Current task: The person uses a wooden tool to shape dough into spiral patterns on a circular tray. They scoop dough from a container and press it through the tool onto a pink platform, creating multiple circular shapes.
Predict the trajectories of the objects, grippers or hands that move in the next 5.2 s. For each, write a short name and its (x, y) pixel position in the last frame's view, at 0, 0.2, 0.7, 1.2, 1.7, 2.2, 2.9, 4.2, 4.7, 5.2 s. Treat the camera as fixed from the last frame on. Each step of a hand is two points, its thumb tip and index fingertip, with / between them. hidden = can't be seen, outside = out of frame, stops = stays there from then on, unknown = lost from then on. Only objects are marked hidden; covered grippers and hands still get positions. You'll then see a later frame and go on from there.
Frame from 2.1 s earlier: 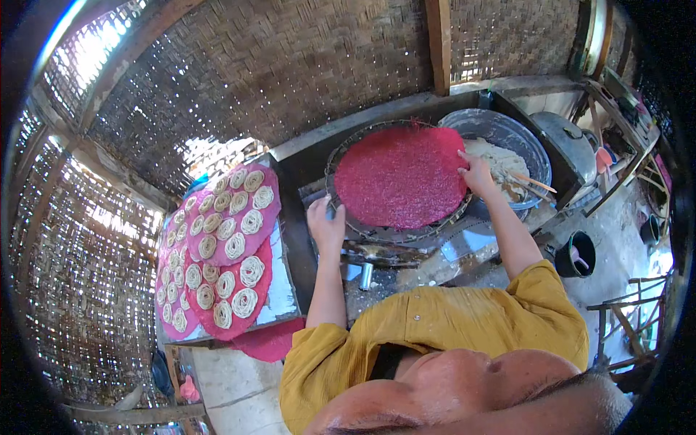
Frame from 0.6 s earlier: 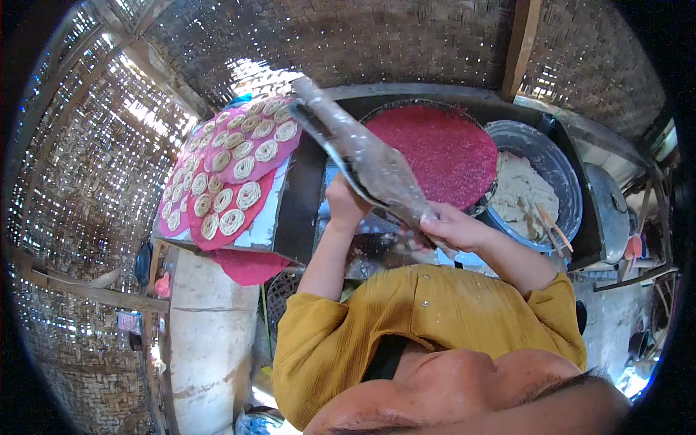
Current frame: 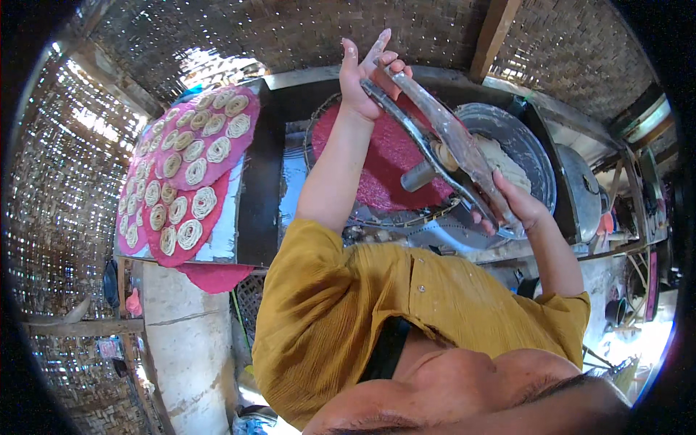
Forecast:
dough press handle with metal cylinder: (433, 163) (431, 165) (417, 155) (406, 153) (420, 163) (435, 146) (419, 164) (388, 133) (342, 123) (197, 181)
wooden press plunger: (459, 147) (448, 147) (438, 145) (433, 152) (451, 166) (463, 151) (441, 151) (583, 216) (475, 122) (269, 138)
left hand: (337, 44)/(388, 35) (341, 62)/(383, 51) (313, 67)/(352, 42) (300, 63)/(345, 38) (417, 114)/(437, 131) (422, 153)/(428, 166) (318, 59)/(371, 43) (417, 159)/(421, 133) (379, 127)/(398, 85) (201, 170)/(211, 135)
right hand: (496, 170)/(467, 192) (481, 168)/(468, 193) (477, 176)/(482, 203) (478, 188)/(483, 206) (493, 203)/(496, 221) (493, 191)/(494, 209) (478, 173)/(459, 205) (601, 180)/(620, 144) (537, 166)/(545, 148) (520, 215)/(522, 212)

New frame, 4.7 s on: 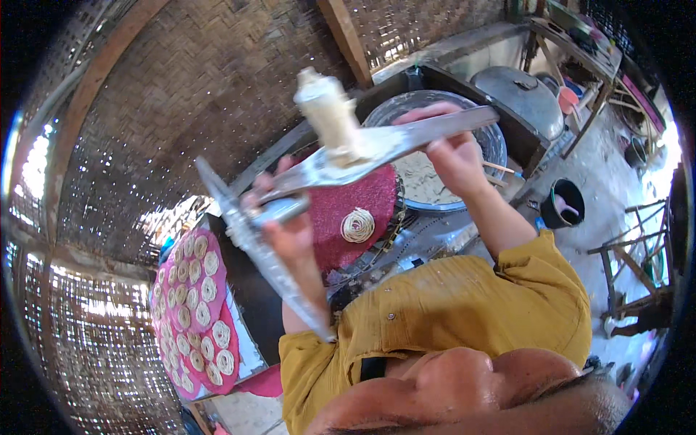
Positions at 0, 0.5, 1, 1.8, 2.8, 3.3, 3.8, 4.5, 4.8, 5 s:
dough press handle with metal cylinder: (257, 235) (204, 321) (206, 348) (198, 341) (256, 268) (292, 248) (253, 235) (235, 230) (247, 226) (216, 242)
wooden press plunger: (353, 150) (234, 261) (234, 303) (270, 318) (312, 286) (320, 303) (326, 270) (329, 266) (321, 255) (303, 255)
wooden dough spatula: hidden (464, 168) (466, 143) (387, 135) (298, 207) (328, 208) (287, 207) (319, 238) (299, 200) (347, 201)
left hand: (265, 236)/(256, 194) (195, 321)/(187, 293) (201, 355)/(191, 330) (227, 312)/(220, 295) (275, 267)/(261, 251) (296, 251)/(284, 238) (258, 231)/(255, 212) (225, 221)/(238, 211) (233, 220)/(247, 209) (226, 229)/(222, 221)
right hand: (430, 140)/(426, 117) (479, 170)/(480, 166) (477, 149)/(479, 149) (425, 140)/(410, 143) (334, 194)/(317, 188) (322, 249)/(310, 245) (311, 216)/(308, 211) (343, 237)/(338, 224) (323, 211)/(322, 197) (373, 211)/(367, 198)

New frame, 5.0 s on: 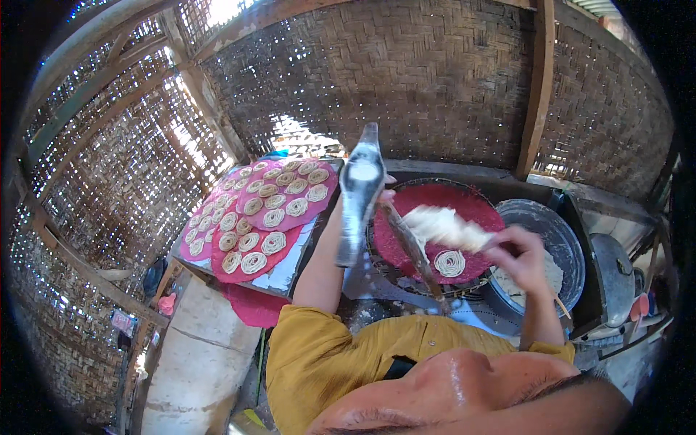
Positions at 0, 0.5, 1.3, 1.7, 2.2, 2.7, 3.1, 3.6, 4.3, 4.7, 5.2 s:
dough press handle with metal cylinder: (363, 179) (365, 177) (409, 234) (422, 246) (417, 238) (434, 233) (422, 218) (407, 211) (429, 237) (430, 231) (448, 215)
wooden press plunger: (411, 245) (448, 241) (439, 209) (439, 227) (464, 197) (458, 213) (443, 206) (427, 206) (458, 237) (458, 235) (476, 221)
wooden dough spatula: (473, 237) (529, 297) stops
left hand: (382, 178)/(380, 172) (388, 202)/(393, 170) (421, 261)/(425, 219) (430, 268)/(429, 242) (340, 122)/(404, 84) (378, 155)/(399, 153) (358, 160)/(383, 159) (333, 160)/(346, 162) (438, 206)/(452, 221) (440, 235)/(447, 237) (428, 253)/(429, 247)
right hand: (490, 254)/(492, 243) (508, 243)/(444, 251) (436, 273)/(440, 210) (436, 276)/(447, 212) (500, 265)/(458, 264) (492, 239)/(467, 251) (487, 243)/(475, 250) (477, 256)/(469, 248) (490, 279)/(482, 267) (494, 278)/(483, 265) (498, 266)/(487, 257)

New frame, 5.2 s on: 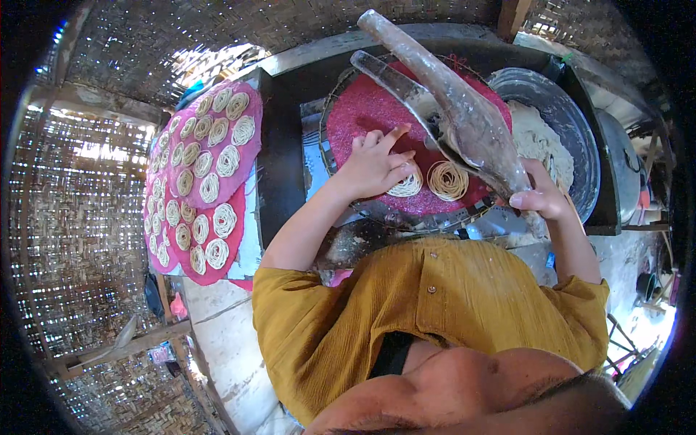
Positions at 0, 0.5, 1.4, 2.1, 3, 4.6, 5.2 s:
dough press handle with metal cylinder: (428, 120) (435, 139) (420, 121) (429, 117) (468, 98) (479, 112) (478, 118)
wooden press plunger: (473, 125) (482, 111) (453, 112) (465, 117) (499, 95) (517, 119) (519, 137)
left hand: (409, 170)/(408, 156) (282, 34)/outside (284, 58)/(321, 18) (307, 49)/(356, 19) (437, 136)/(431, 119) (349, 23)/outside (465, 65)/(493, 78)
right hand: (516, 205)/(494, 173) (535, 155)/(488, 165) (517, 166)/(511, 171) (523, 173)/(511, 163) (532, 153)/(522, 157) (558, 168)/(544, 152) (560, 185)/(553, 193)

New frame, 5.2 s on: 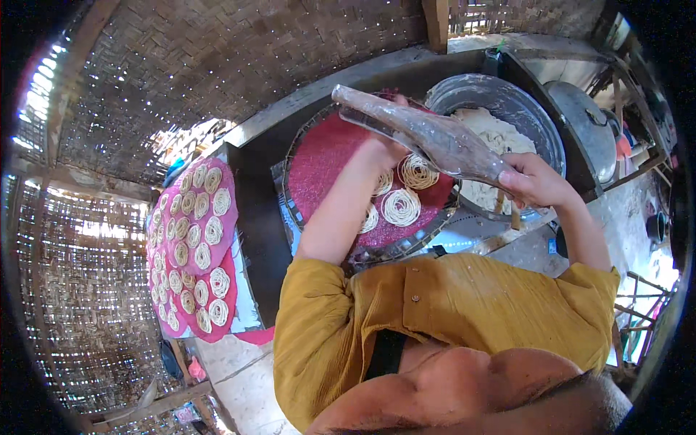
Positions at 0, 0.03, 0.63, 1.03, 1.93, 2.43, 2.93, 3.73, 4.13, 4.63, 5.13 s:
dough press handle with metal cylinder: (408, 142) (407, 141) (433, 116) (402, 141) (296, 188) (272, 190) (301, 191) (304, 152) (331, 142) (357, 124) (495, 221)
wooden press plunger: (451, 146) (451, 144) (464, 116) (424, 120) (308, 168) (285, 170) (318, 172) (325, 138) (352, 123) (380, 116) (576, 264)
left hand: (387, 98)/(417, 99) (407, 112)/(427, 115) (426, 147)/(425, 144) (296, 95)/(332, 71) (199, 186)/(210, 150) (175, 193)/(179, 160) (197, 181)/(208, 149) (300, 169)/(317, 170) (314, 195)/(292, 178) (371, 134)/(349, 128) (454, 236)/(455, 222)
right hand: (501, 176)/(503, 186) (501, 176)/(503, 185) (506, 154)/(501, 163) (476, 149)/(468, 168) (350, 156)/(377, 171) (340, 163)/(362, 165) (377, 169)/(396, 175) (374, 153)/(387, 161) (399, 142)/(404, 155) (420, 128)/(418, 111) (538, 258)/(583, 243)

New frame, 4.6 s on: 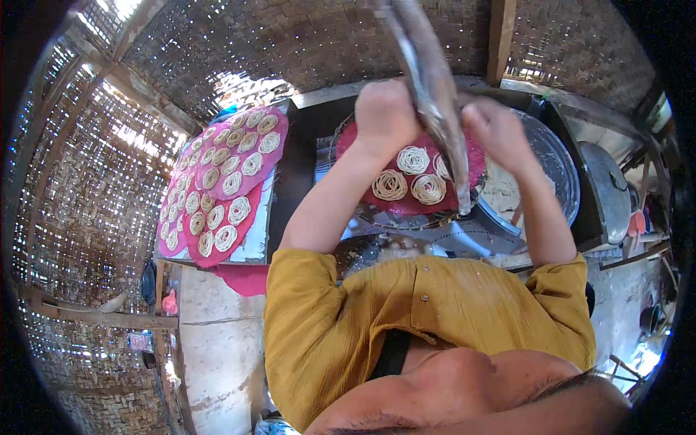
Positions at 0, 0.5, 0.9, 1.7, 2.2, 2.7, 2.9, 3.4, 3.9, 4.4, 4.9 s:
dough press handle with metal cylinder: (419, 98) (509, 197) (384, 145) (264, 174) (234, 195) (239, 185) (241, 187) (398, 174) (400, 186) (373, 178) (366, 186)
wooden press plunger: (438, 92) (572, 205) (592, 192) (342, 150) (296, 173) (311, 174) (331, 180) (435, 187) (374, 144) (347, 149) (342, 157)
wooden dough spatula: (527, 220) (527, 220) (527, 220) (538, 207) (558, 187) (543, 190) (543, 187) (501, 148) (519, 153) (487, 149) (449, 171)
left hand: (427, 109)/(412, 100) (474, 200)/(477, 188) (426, 162)/(427, 134) (262, 171)/(268, 135) (240, 184)/(238, 163) (247, 187)/(243, 162) (251, 196)/(249, 163) (421, 178)/(409, 140) (412, 184)/(405, 158) (372, 180)/(362, 163) (365, 189)/(362, 172)
right hand: (465, 105)/(465, 101) (542, 207)/(573, 167) (641, 198)/(654, 192) (540, 213)/(548, 202) (553, 190)/(552, 187) (535, 191)/(535, 189) (542, 188)/(541, 184) (522, 171)/(505, 159) (467, 173)/(469, 162) (496, 147)/(503, 131) (452, 174)/(447, 164)

